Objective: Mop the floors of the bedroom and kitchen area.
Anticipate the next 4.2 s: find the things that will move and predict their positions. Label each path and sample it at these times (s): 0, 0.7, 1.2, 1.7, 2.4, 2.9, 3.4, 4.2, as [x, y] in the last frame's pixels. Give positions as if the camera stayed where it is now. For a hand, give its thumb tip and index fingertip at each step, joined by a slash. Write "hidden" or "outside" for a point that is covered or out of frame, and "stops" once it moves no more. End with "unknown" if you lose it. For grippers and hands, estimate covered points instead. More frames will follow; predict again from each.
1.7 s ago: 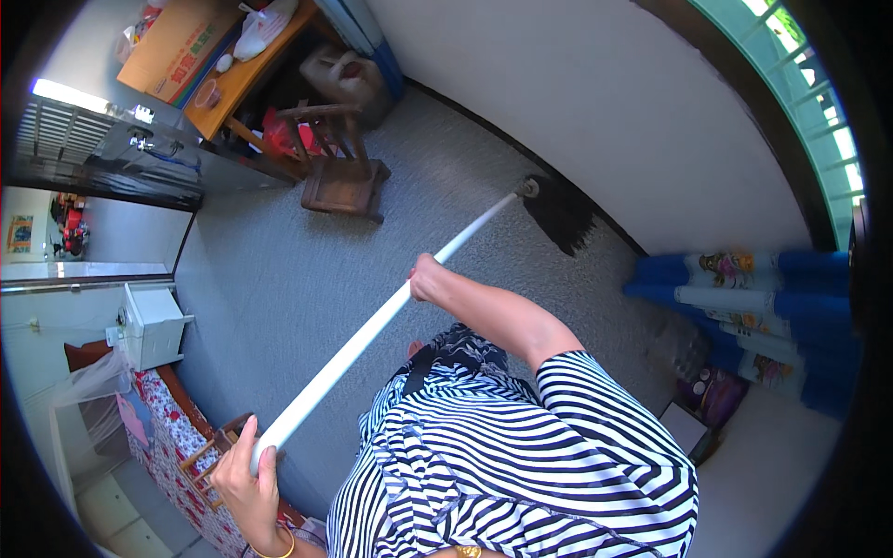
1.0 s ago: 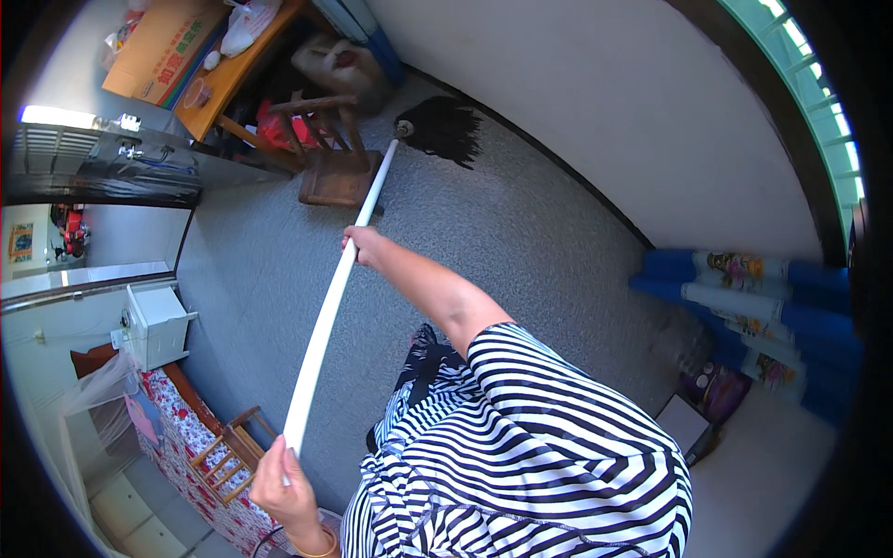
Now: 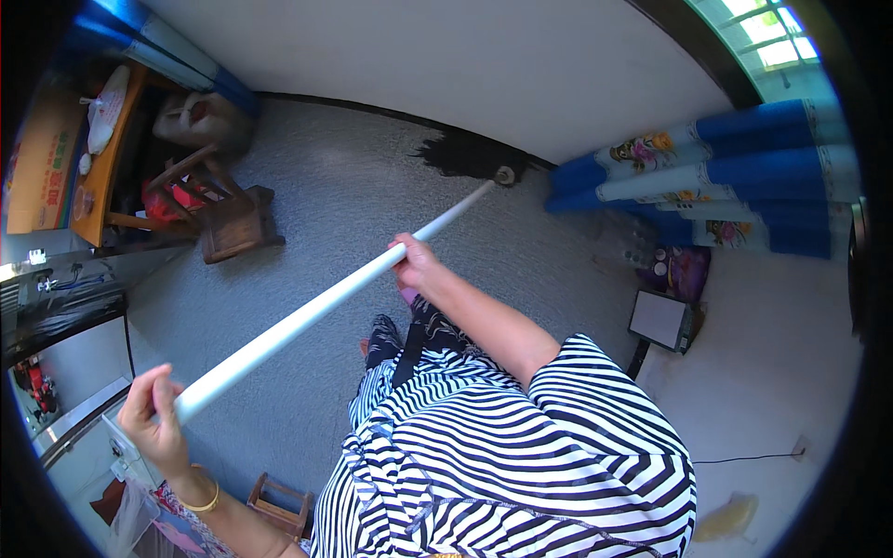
string mop with white handle: [421, 234] [453, 290] [344, 317] [300, 304] [304, 410] [301, 383] [297, 314] [306, 401]
left hand: [159, 384]/[165, 378] [306, 373]/[300, 363] [221, 489]/[210, 479] [270, 540]/[260, 535] outside outside [280, 509]/[271, 501] outside
right hand: [393, 236]/[394, 238] [472, 260]/[473, 263] [364, 279]/[365, 285] [306, 301]/[306, 306] [305, 429]/[310, 431] [306, 405]/[308, 403] [310, 289]/[312, 291] [320, 404]/[323, 412]

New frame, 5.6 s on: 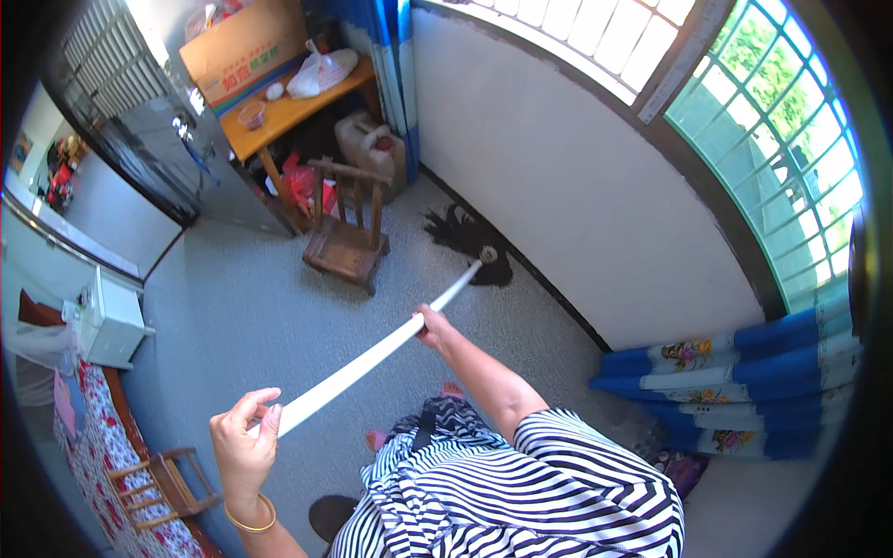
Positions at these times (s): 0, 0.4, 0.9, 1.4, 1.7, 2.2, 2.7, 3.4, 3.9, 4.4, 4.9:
string mop with white handle: [416, 324] [457, 358] [416, 414] [321, 424] [309, 445] [394, 427] [506, 434] [537, 458] [435, 472] [336, 483] [281, 499]
left hand: [276, 408]/[274, 398] [313, 391]/[313, 376] [260, 443]/[259, 421] [159, 527]/[148, 509] unknown
right hand: [420, 306]/[418, 309] [464, 337]/[465, 340] [446, 381]/[440, 383] [326, 407]/[325, 410] [311, 423]/[311, 427] [357, 419]/[357, 419] [484, 404]/[483, 407] [524, 437]/[525, 444] [430, 437]/[430, 442] [319, 473]/[317, 477] [272, 498]/[274, 499]

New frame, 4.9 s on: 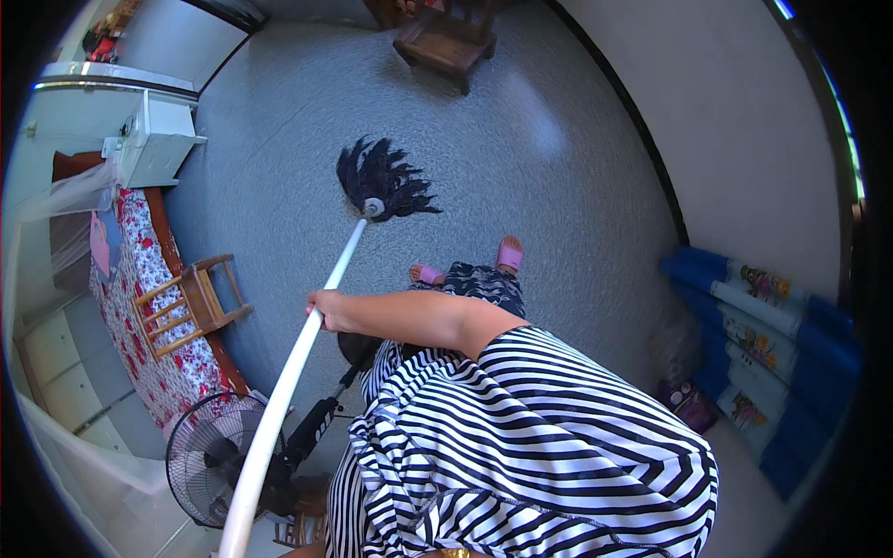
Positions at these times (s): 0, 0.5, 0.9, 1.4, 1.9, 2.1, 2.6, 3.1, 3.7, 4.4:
string mop with white handle: [329, 287] [405, 226] [506, 198] [580, 230] [522, 245] [480, 250] [402, 263] [352, 296] [408, 304] [514, 216]
right hand: [311, 297]/[314, 298] [382, 238]/[383, 241] [486, 189]/[488, 193] [576, 218]/[578, 221] [522, 232]/[524, 237] [483, 233]/[485, 238] [398, 253]/[395, 259] [353, 343]/[354, 347] [394, 337]/[397, 335] [498, 210]/[500, 214]

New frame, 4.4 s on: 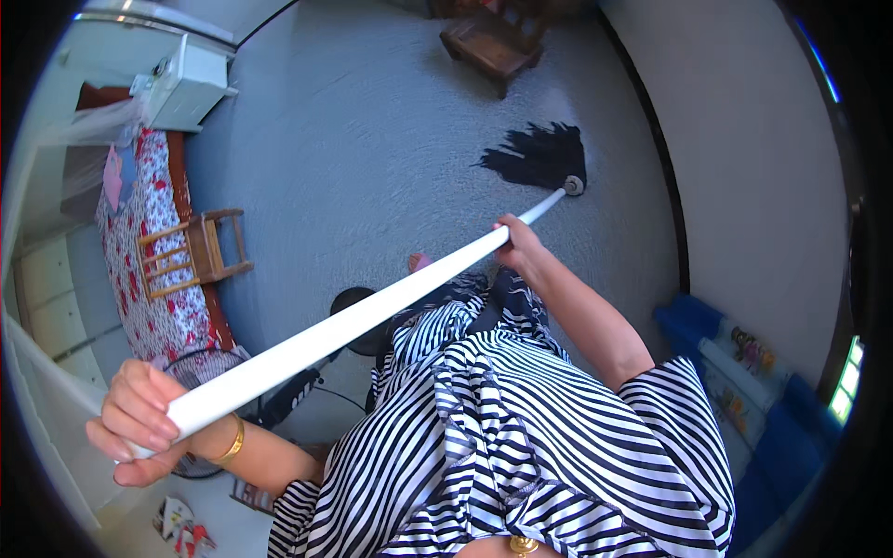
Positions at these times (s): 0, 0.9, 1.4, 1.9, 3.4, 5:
string mop with white handle: [495, 239] [557, 275] [485, 218] [490, 196] [564, 375] [451, 262]
left hand: [130, 484]/[134, 454] [35, 369]/[52, 365] unknown
right hand: [495, 219]/[497, 224] [542, 252]/[542, 258] [469, 206]/[464, 209] [429, 159]/[426, 157] [522, 340]/[519, 341] [445, 199]/[444, 199]

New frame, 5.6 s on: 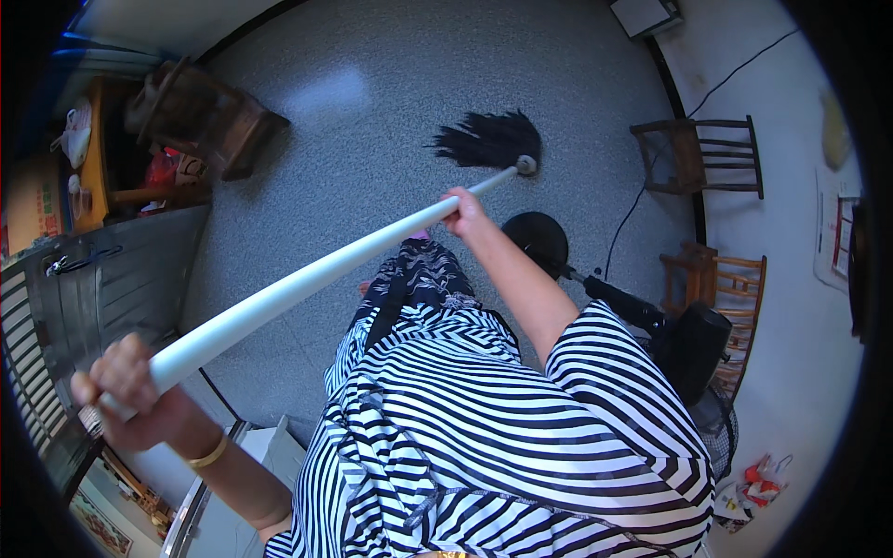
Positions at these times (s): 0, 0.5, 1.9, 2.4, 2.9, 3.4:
string mop with white handle: [444, 208] [493, 235] [246, 403] [253, 430] [264, 411] [302, 331]
left hand: [104, 406]/[97, 398] [249, 385]/[250, 372] outside outside outside [260, 542]/[250, 540]
right hand: [449, 188]/[450, 192] [511, 216]/[510, 221] [279, 368]/[288, 364] [286, 410]/[288, 408] [287, 347]/[290, 346] [348, 228]/[353, 229]

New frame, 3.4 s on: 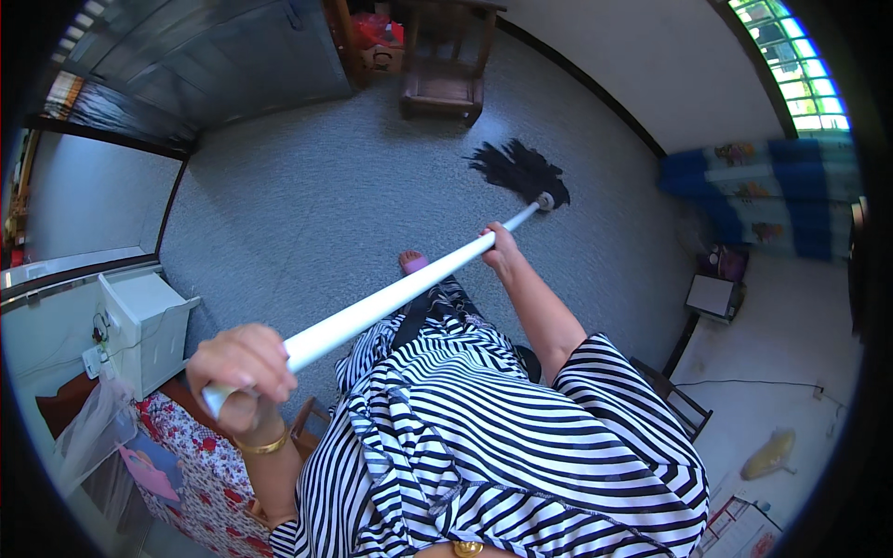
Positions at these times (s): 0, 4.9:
string mop with white handle: [483, 243] [382, 380]
left hand: [255, 394]/[244, 378] outside
right hand: [488, 222]/[489, 226] [364, 361]/[366, 362]

